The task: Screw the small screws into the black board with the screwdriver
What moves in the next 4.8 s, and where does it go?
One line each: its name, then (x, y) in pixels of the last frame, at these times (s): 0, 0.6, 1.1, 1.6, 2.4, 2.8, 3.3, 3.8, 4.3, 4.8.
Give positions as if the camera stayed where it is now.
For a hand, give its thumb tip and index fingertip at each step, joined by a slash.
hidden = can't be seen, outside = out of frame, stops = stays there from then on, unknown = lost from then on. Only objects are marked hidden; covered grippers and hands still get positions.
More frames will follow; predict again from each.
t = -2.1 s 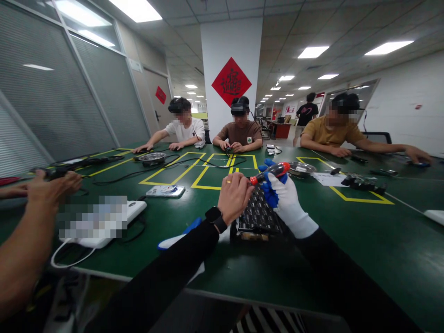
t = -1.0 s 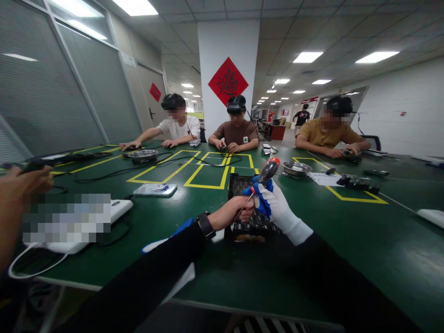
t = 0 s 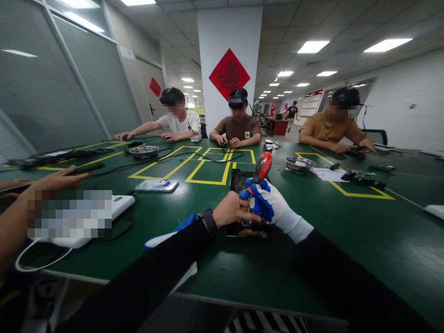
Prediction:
left hand: (259, 220)/(244, 220) (259, 219)/(246, 220) (259, 217)/(246, 219) (258, 217)/(248, 219) (255, 209)/(243, 214) (217, 159)/(229, 178) (226, 165)/(233, 182) (259, 217)/(242, 213) (258, 216)/(242, 217) (258, 216)/(244, 218)
right hand: (254, 185)/(249, 183) (256, 183)/(250, 183) (256, 182)/(249, 182) (257, 182)/(247, 182) (259, 179)/(251, 181) (265, 176)/(255, 179) (265, 178)/(254, 179) (262, 179)/(255, 179) (257, 183)/(248, 181) (256, 182)/(250, 181)

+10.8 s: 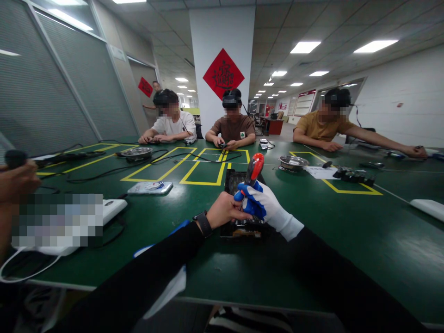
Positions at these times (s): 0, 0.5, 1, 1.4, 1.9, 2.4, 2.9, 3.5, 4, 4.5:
red and black screwdriver: (249, 182) (248, 182) (247, 181) (247, 182) (284, 175) (242, 183) (232, 180) stops
left hand: (252, 218)/(242, 219) (251, 218)/(241, 219) (251, 216)/(241, 219) (251, 217)/(242, 219) (229, 181)/(226, 190) (244, 193)/(241, 186) (235, 188)/(232, 185) stops
right hand: (244, 186)/(242, 187) (248, 183)/(240, 185) (248, 183)/(238, 184) (250, 182)/(238, 180) (277, 175)/(279, 166) (257, 182)/(257, 163) (246, 187)/(247, 185) (247, 207)/(247, 200) (249, 194)/(248, 195) (249, 205)/(247, 204)

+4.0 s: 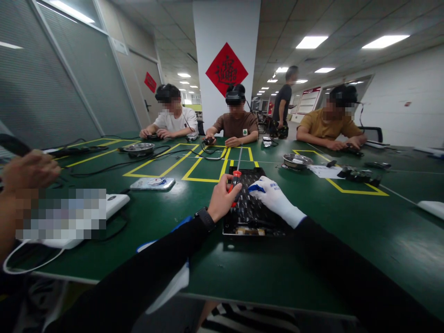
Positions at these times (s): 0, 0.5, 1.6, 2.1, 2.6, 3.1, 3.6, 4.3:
left hand: (240, 186)/(237, 182) (240, 186)/(236, 182) (242, 188)/(239, 185) (243, 188)/(239, 185) (243, 188)/(240, 185) (240, 190)/(238, 186) (247, 195)/(244, 189) (246, 193)/(243, 189)
right hand: (253, 192)/(252, 192) (252, 203)/(250, 202) (254, 192)/(256, 195) (263, 217)/(263, 219) (262, 216)/(261, 218) (259, 190)/(259, 195) (254, 191)/(253, 190) (255, 192)/(252, 190)

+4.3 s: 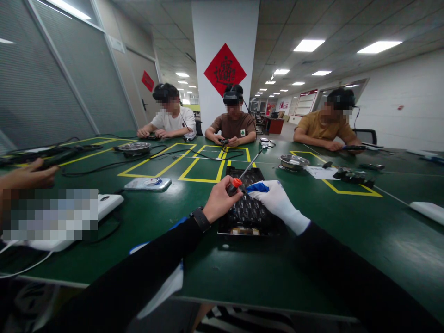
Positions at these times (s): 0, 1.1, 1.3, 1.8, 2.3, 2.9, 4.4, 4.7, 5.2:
red and black screwdriver: (237, 182) (238, 184) (236, 182) (236, 182) (236, 183) (236, 183) (238, 180) (245, 187) (275, 177)
left hand: (242, 194)/(239, 189) (241, 193)/(239, 188) (240, 191)/(237, 188) (239, 190)/(236, 188) (239, 191)/(236, 188) (239, 191)/(236, 188) (237, 178)/(250, 179) (240, 182)/(255, 189) (228, 190)/(223, 187)
right hand: (251, 193)/(248, 191) (255, 204)/(259, 208) (257, 221)/(258, 222) (255, 222)/(257, 224) (254, 222)/(255, 223) (253, 222)/(255, 221) (249, 195)/(239, 182) (246, 200)/(240, 189) (283, 169)/(274, 174)

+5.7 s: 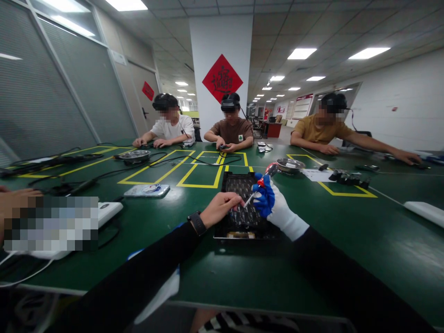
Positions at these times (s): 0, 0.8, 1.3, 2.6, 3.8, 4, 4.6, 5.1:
red and black screwdriver: (262, 183) (257, 182) stops
left hand: (241, 197)/(245, 207) (248, 216)/(249, 218) (249, 218)/(249, 219) stops
right hand: (266, 177)/(258, 178) (258, 180)/(252, 179) (259, 180)/(249, 180) stops

